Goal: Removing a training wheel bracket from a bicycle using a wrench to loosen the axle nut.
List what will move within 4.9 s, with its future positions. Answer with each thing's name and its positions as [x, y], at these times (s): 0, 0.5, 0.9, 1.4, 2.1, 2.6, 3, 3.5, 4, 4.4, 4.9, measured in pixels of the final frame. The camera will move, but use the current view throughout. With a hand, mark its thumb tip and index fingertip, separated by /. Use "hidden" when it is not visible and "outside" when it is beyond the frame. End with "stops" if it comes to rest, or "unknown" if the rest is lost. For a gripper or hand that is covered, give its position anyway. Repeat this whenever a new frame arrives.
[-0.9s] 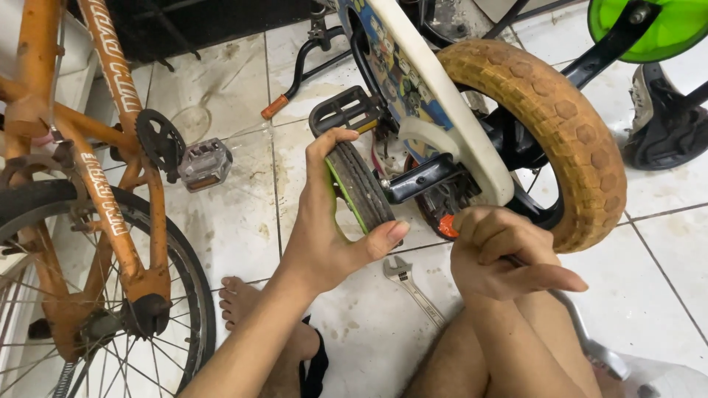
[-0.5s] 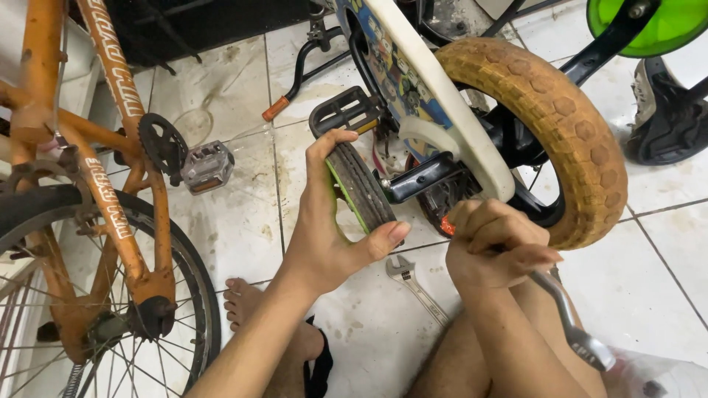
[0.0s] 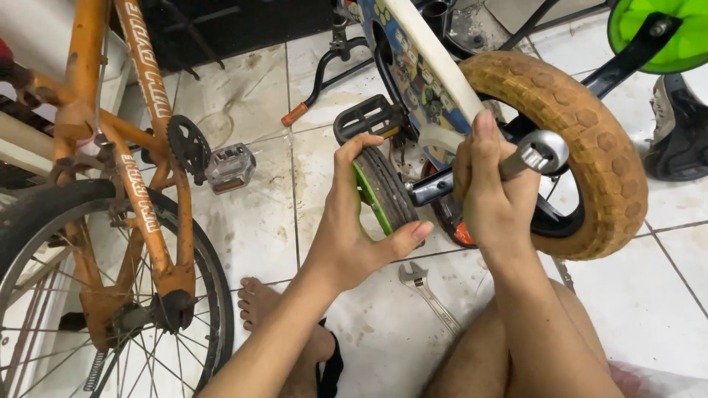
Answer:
silver offset ring wrench: [503, 171] [591, 245] [543, 286] [545, 287] [536, 292] [542, 312] [549, 305] [543, 294] [564, 286] [522, 296] [559, 275]
green training wheel with black bracket: [384, 192] [389, 188] [390, 191] [390, 193] [393, 193] [426, 207] [410, 199] [407, 202] [397, 197] [399, 199] [400, 203]
left hand: [425, 223]/[383, 146] [424, 219]/[384, 143] [427, 221]/[386, 143] [430, 226]/[388, 144] [431, 223]/[389, 143] [467, 232]/[422, 159] [434, 195]/[407, 153] [428, 204]/[402, 152] [412, 180]/[398, 155] [417, 188]/[400, 156] [422, 199]/[398, 161]
right hand: [489, 120]/[468, 195] [617, 214]/[537, 244] [571, 273]/[495, 266] [579, 274]/[500, 267] [555, 282]/[491, 274] [566, 310]/[494, 293] [577, 297]/[500, 287] [564, 283]/[495, 273] [596, 279]/[509, 269] [545, 292]/[482, 274] [586, 264]/[502, 256]

